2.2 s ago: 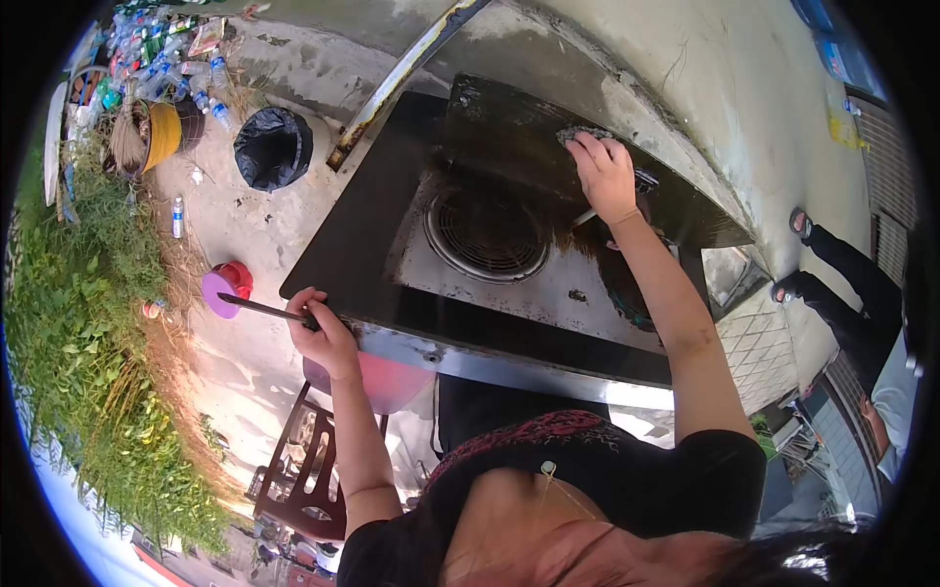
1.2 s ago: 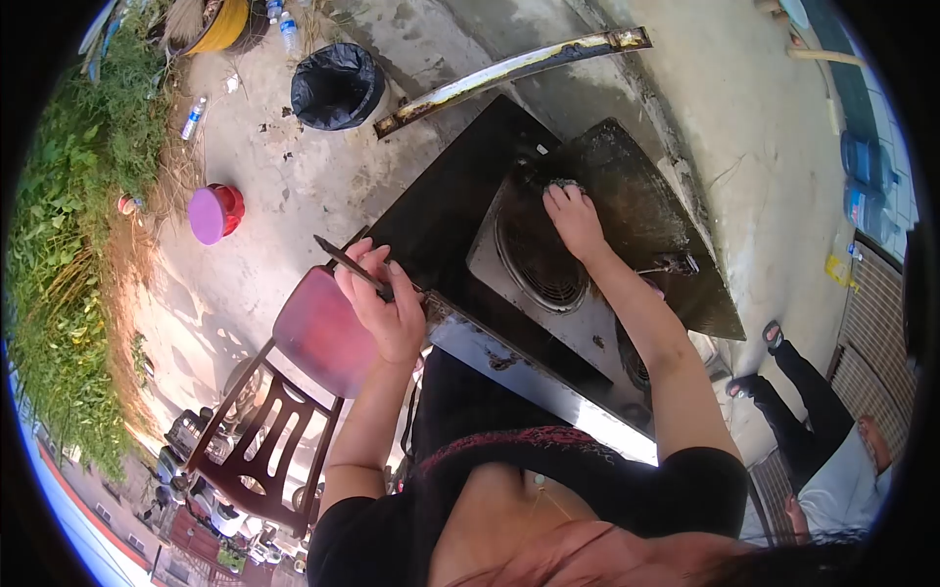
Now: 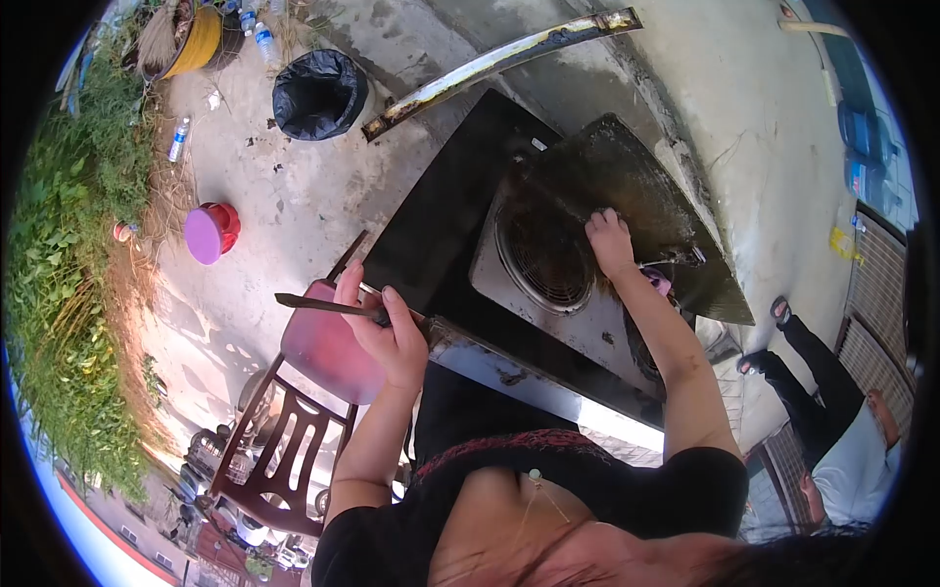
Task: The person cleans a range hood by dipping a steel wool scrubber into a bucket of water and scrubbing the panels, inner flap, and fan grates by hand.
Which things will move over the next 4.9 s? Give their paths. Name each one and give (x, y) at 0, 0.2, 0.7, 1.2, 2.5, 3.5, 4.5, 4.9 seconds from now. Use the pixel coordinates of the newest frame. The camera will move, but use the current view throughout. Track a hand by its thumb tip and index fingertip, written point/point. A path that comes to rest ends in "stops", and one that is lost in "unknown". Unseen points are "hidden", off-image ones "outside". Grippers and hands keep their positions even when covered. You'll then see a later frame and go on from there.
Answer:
steel wool scrubber: (604, 216) (600, 133) (516, 171) (517, 210) (527, 239) (522, 238) (526, 199) (505, 216)
long flathead screwdriver: (335, 307) (327, 306) (324, 308) (320, 312) (373, 318) (341, 297) (341, 276) (340, 274)
left hand: (381, 289)/(353, 265) (385, 288)/(351, 262) (384, 283)/(354, 254) (385, 281)/(355, 252) (396, 301)/(409, 317) (374, 279)/(391, 286) (365, 285)/(382, 280) (361, 288)/(384, 285)
right hand: (592, 236)/(588, 224) (589, 159)/(579, 133) (510, 177)/(518, 164) (520, 217)/(517, 201) (519, 244)/(524, 232) (513, 236)/(512, 230) (516, 203)/(520, 203) (505, 219)/(506, 215)

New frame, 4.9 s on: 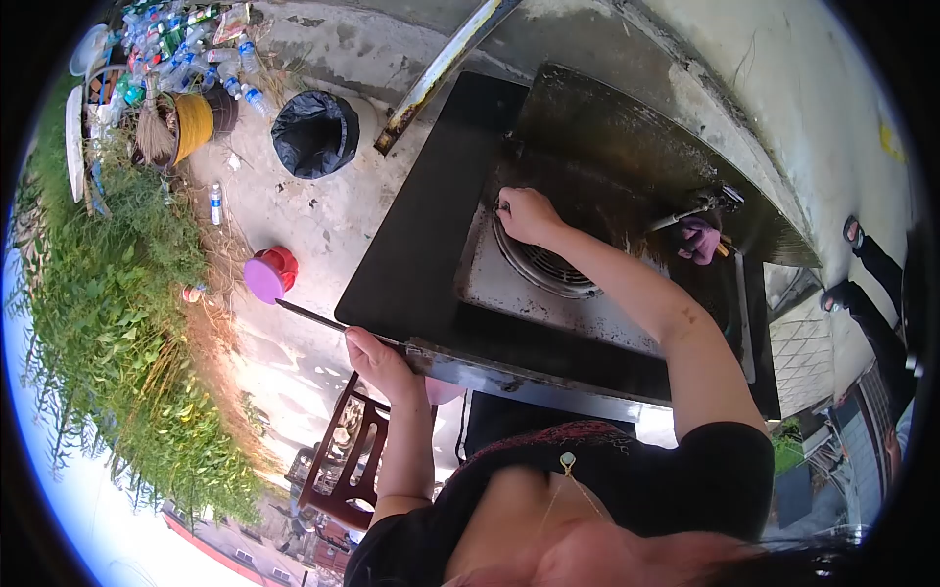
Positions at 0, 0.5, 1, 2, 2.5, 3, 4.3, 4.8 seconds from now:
steel wool scrubber: (504, 204) (508, 184) (539, 237) (543, 225) (509, 174) (505, 182) (557, 230) (619, 205)
left hand: (341, 329)/(370, 318) (347, 326)/(375, 326) (345, 325)/(377, 333) (344, 325)/(376, 330) (343, 325)/(381, 332) (344, 322)/(378, 318) (340, 322)/(378, 322) (349, 326)/(383, 342)
right hand: (504, 208)/(505, 203) (508, 195)/(508, 191) (532, 246)/(531, 235) (529, 229)/(537, 221) (496, 177)/(506, 172) (497, 187)/(502, 181) (545, 231)/(552, 225) (609, 214)/(611, 209)

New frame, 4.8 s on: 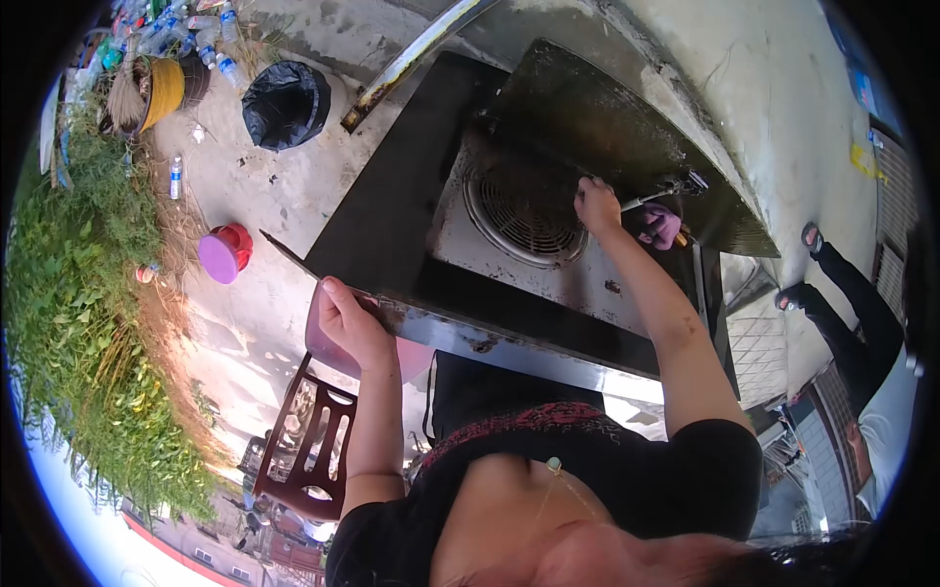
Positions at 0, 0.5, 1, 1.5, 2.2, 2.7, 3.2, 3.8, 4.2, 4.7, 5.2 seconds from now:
steel wool scrubber: (586, 186) (532, 239) (588, 198) (535, 255) (562, 236) (594, 222) (558, 211) (571, 211) (517, 215) (503, 196) (532, 162)
left hand: (319, 279)/(353, 298) (316, 278)/(352, 298) (321, 276)/(350, 272) (322, 278)/(352, 276) (317, 276)/(354, 287) (315, 274)/(353, 285) (317, 276)/(354, 291) (320, 276)/(355, 289) (322, 278)/(353, 299) stops
right hand: (575, 195)/(577, 190) (524, 238)/(530, 233) (574, 210)/(578, 206) (522, 257)/(529, 252) (557, 229)/(562, 225) (585, 223)/(589, 218) (546, 208)/(550, 208) (561, 216)/(563, 208) (507, 218)/(507, 209) (498, 200)/(495, 191) (528, 172)/(525, 166)

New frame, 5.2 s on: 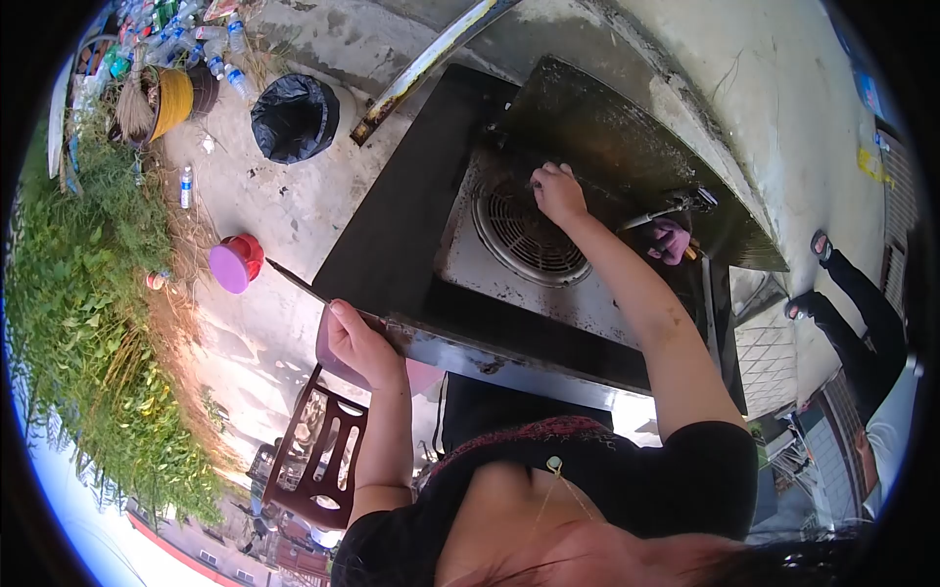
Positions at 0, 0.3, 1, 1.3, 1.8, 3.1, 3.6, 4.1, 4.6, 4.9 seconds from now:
steel wool scrubber: (540, 179) (526, 172) (565, 195) (598, 112) (614, 111) (677, 236) (703, 456) (532, 452) (505, 349) (502, 326)
long flathead screwdriver: (304, 286) (305, 286) (304, 284) (305, 284) (304, 281) (309, 283) (392, 351) (662, 427) (715, 412) (707, 412)
left hand: (329, 300)/(361, 319) (328, 300)/(360, 316) (327, 299)/(364, 312) (329, 298)/(366, 306) (331, 299)/(365, 307) (332, 302)/(367, 313) (420, 376)/(413, 362) (637, 441)/(652, 428) (694, 403)/(694, 386) (684, 383)/(684, 369)
right hand: (537, 189)/(533, 182) (523, 179)/(521, 176) (562, 204)/(560, 188) (598, 142)/(584, 119) (621, 146)/(603, 122) (678, 249)/(676, 227) (712, 460)/(716, 450) (541, 453)/(539, 448) (512, 350)/(507, 350) (506, 323)/(501, 331)

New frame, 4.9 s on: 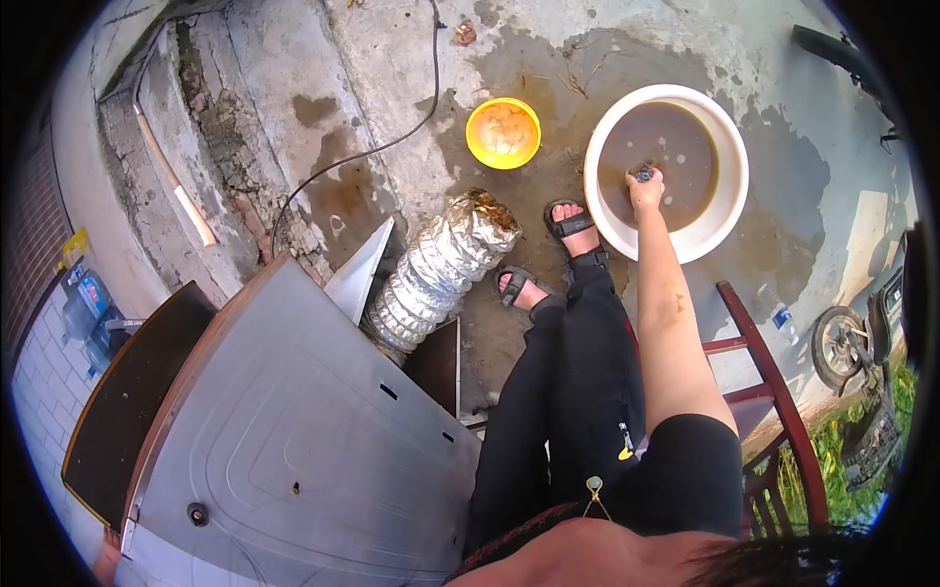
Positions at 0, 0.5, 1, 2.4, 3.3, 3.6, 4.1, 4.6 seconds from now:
steel wool scrubber: (642, 175) (726, 280) (824, 495) hidden (271, 527) (214, 500) (205, 474) (200, 469)
left hand: (247, 561)/(258, 555) outside outside outside outside outside outside outside
right hand: (632, 174)/(652, 168) (745, 275)/(732, 265) (850, 495)/(839, 470) unknown

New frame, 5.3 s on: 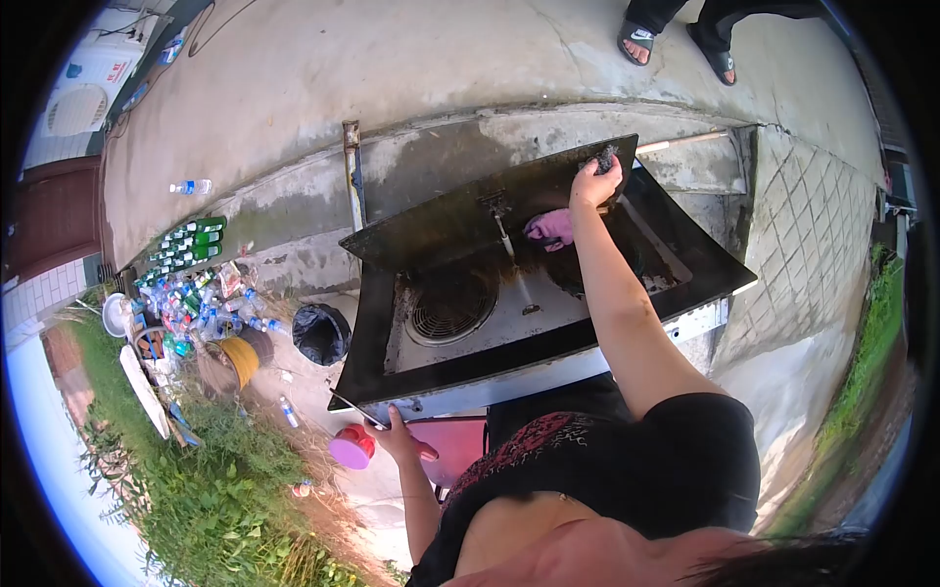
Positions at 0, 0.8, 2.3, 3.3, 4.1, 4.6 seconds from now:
steel wool scrubber: (605, 160) (595, 173) (581, 168) (432, 208) (506, 153) (371, 231)
right hand: (591, 163)/(610, 159) (586, 174)/(602, 169) (573, 167)/(585, 161) (418, 216)/(431, 206) (517, 167)/(501, 153) (383, 250)/(373, 247)

